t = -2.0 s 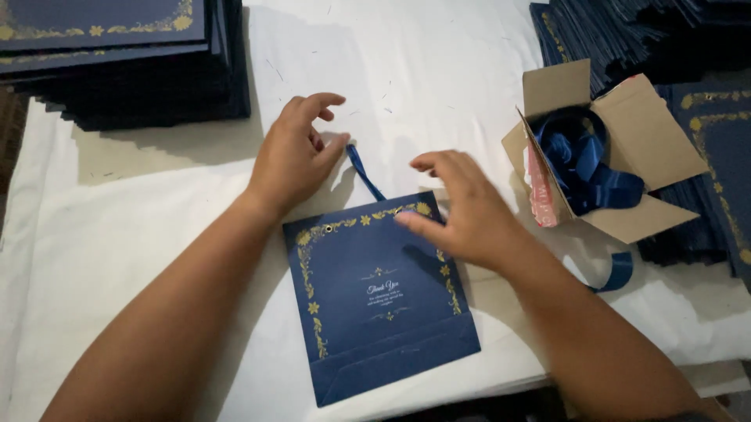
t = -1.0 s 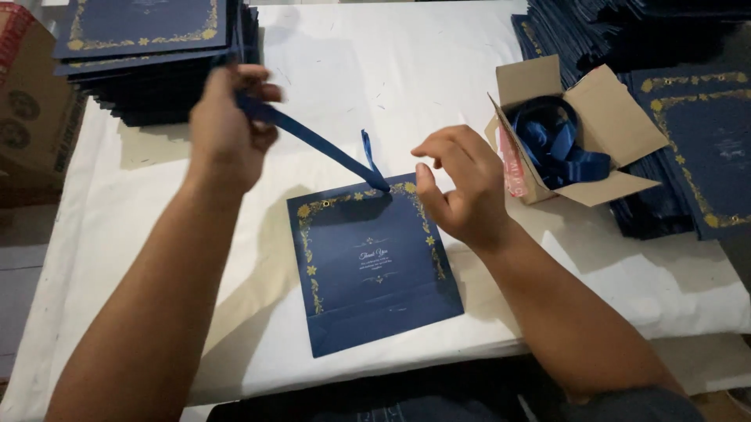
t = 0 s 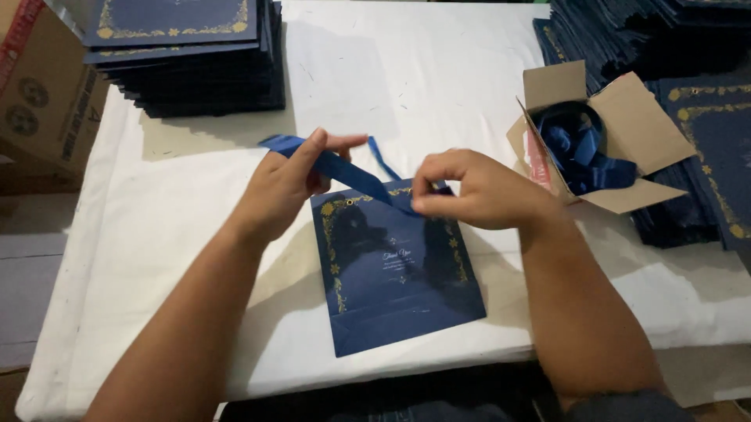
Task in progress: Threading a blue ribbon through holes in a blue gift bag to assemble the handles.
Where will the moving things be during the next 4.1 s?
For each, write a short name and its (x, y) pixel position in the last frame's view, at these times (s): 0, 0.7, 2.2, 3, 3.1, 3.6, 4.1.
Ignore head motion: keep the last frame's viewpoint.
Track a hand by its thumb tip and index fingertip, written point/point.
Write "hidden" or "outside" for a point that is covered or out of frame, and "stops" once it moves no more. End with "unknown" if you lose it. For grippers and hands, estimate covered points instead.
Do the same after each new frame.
blue satin ribbon: (364, 183) (433, 177) (414, 177) (412, 181) (412, 179) (411, 182) (403, 186)
left hand: (319, 132)/(357, 137) (388, 180)/(387, 170) (371, 172)/(371, 163) (368, 172)/(374, 164) (368, 173)/(374, 164) (369, 179)/(375, 171) (365, 189)/(376, 182)
right hand: (410, 206)/(425, 210) (361, 192)/(366, 139) (385, 159)/(381, 173) (384, 170)/(380, 171) (386, 167)/(382, 172) (386, 175)/(377, 176) (386, 161)/(381, 188)

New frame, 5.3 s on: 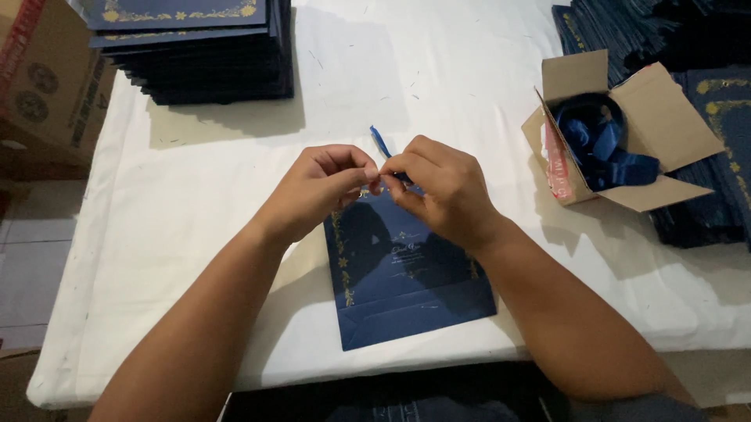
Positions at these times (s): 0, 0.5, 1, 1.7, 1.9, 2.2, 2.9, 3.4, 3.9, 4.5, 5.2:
navy gift bag with gold floral border: (406, 256) (406, 257) (410, 253) (417, 253) (413, 259) (412, 263) (414, 262) (414, 271) (406, 286) stops
blue satin ribbon: (402, 178) (405, 175) (449, 161) (445, 167) (438, 169) (436, 171) (467, 167) (456, 174) (394, 208) (408, 200) (394, 183)
left hand: (375, 171)/(382, 179) (357, 182)/(355, 178) (364, 182)/(359, 187) (354, 189)/(379, 194) (360, 210)/(370, 202) (363, 221)/(373, 209) (352, 206)/(366, 183) (326, 159)/(320, 131) (320, 139)/(312, 116) (361, 182)/(348, 191) (363, 176)/(357, 179)
right hand: (383, 172)/(384, 174) (387, 168)/(394, 170) (377, 198)/(384, 196) (380, 200)/(388, 203) (371, 214)/(382, 212) (372, 211)/(382, 218) (366, 247)/(372, 196) (368, 250)/(367, 198) (407, 155)/(409, 140) (451, 190)/(458, 188) (421, 138)/(407, 161)

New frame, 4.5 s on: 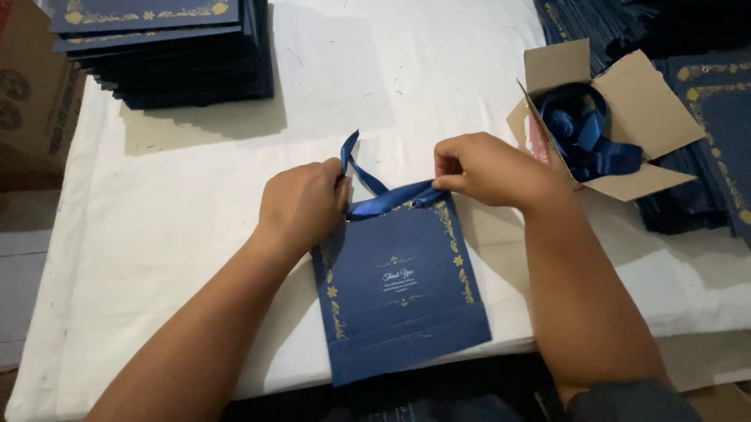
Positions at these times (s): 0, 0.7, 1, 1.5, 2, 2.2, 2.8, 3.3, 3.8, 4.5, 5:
blue satin ribbon: (393, 198) (379, 181) (380, 180) (377, 226) (376, 223) (374, 221) (376, 218) (376, 220) (375, 214) (378, 201) (375, 201)
left hand: (345, 181)/(333, 191) (348, 175)/(342, 178) (341, 178)/(346, 179) (346, 151)/(337, 155) (343, 181)/(329, 187) (337, 177)/(332, 180) (343, 158)/(333, 146) (340, 147)/(332, 125) (345, 115)/(346, 104) (366, 116)/(375, 114) (359, 109)/(361, 108)
right hand: (437, 186)/(444, 183) (403, 135)/(391, 159) (399, 188)/(393, 187) (398, 143)/(398, 144) (390, 192)/(408, 191) (396, 177)/(404, 186) (399, 149)/(405, 169) (390, 147)/(407, 130) (377, 130)/(384, 120) (370, 123)/(379, 115) (368, 120)/(364, 121)

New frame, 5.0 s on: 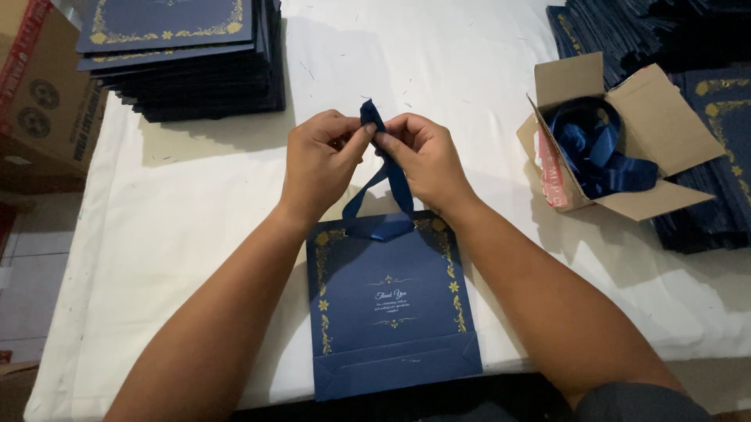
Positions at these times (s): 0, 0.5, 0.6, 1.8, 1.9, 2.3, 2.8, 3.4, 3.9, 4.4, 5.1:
navy gift bag with gold floral border: (392, 302) (392, 302) (392, 302) (392, 302) (392, 302) (392, 302) (392, 302) (392, 302) (392, 302) (373, 276) (382, 227)
blue satin ribbon: (381, 216) (382, 217) (382, 216) (381, 215) (381, 215) (381, 215) (379, 209) (365, 199) (360, 199) (355, 197) (374, 143)
left hand: (368, 124)/(370, 123) (359, 121)/(370, 117) (356, 128)/(365, 116) (371, 142)/(377, 132) (369, 141)/(377, 132) (370, 137)/(378, 134) (353, 113)/(369, 112) (356, 107)/(372, 103) (348, 102)/(364, 102) (339, 99)/(352, 98) (362, 125)/(320, 71)
right hand: (376, 134)/(372, 135) (378, 131)/(377, 141) (371, 138)/(370, 149) (362, 150)/(367, 158) (363, 151)/(367, 158) (365, 149)/(369, 160) (374, 156)/(368, 156) (364, 162)/(385, 159) (356, 165)/(356, 158) (362, 172)/(353, 176) (368, 127)/(382, 148)

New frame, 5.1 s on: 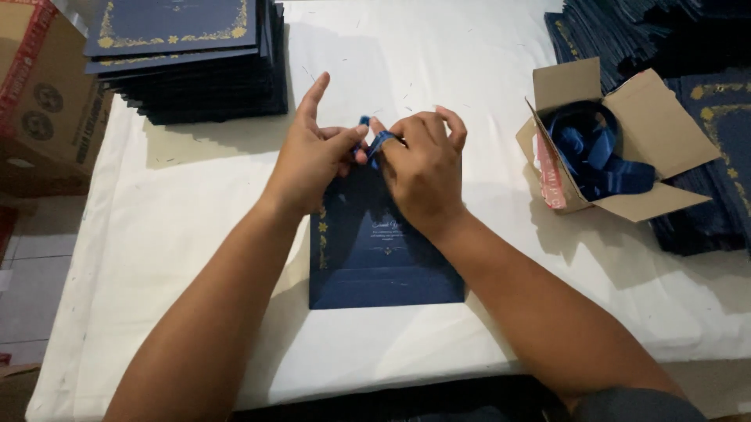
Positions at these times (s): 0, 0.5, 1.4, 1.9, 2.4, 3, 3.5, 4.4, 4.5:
navy gift bag with gold floral border: (386, 227) (379, 239) (372, 254) (370, 255) (372, 251) (379, 247) stops
blue satin ribbon: (377, 145) (363, 155) (357, 170) (358, 167) (367, 157) (374, 158) (366, 164) (377, 166) (376, 166)
left hand: (365, 128)/(324, 75) (358, 152)/(356, 75) (363, 141)/(331, 52) (365, 143)/(332, 54) (369, 150)/(359, 68) (368, 133)/(351, 67) (368, 129)/(336, 81) (366, 126)/(346, 92) (371, 129)/(368, 104)
right hand: (371, 130)/(385, 151) (364, 143)/(376, 164) (374, 159)/(378, 159) (375, 162)/(379, 167) (384, 147)/(376, 155) (380, 145)/(383, 137) (373, 148)/(373, 149) (392, 140)/(389, 140) (393, 141)/(390, 139)

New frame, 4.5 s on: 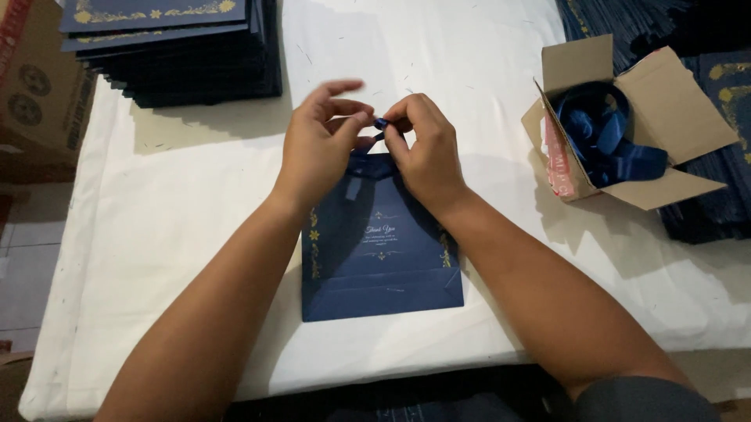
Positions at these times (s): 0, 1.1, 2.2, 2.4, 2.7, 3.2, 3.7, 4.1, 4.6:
blue satin ribbon: (374, 152) (373, 148) (377, 146) (374, 135) (374, 129) (388, 114) (390, 122) (388, 124) (400, 119)
left hand: (369, 113)/(366, 86) (362, 107)/(366, 109) (378, 114)/(380, 115) (373, 109)/(374, 110) (372, 109)/(374, 107) (386, 128)/(390, 116) (384, 129)/(394, 130) (383, 129)/(393, 132) (387, 134)/(395, 133)
right hand: (392, 126)/(388, 124) (385, 134)/(381, 136) (383, 120)/(371, 138) (381, 123)/(371, 138) (380, 122)/(370, 145) (386, 111)/(387, 113) (375, 125)/(381, 113) (406, 97)/(402, 105) (386, 121)/(395, 115)

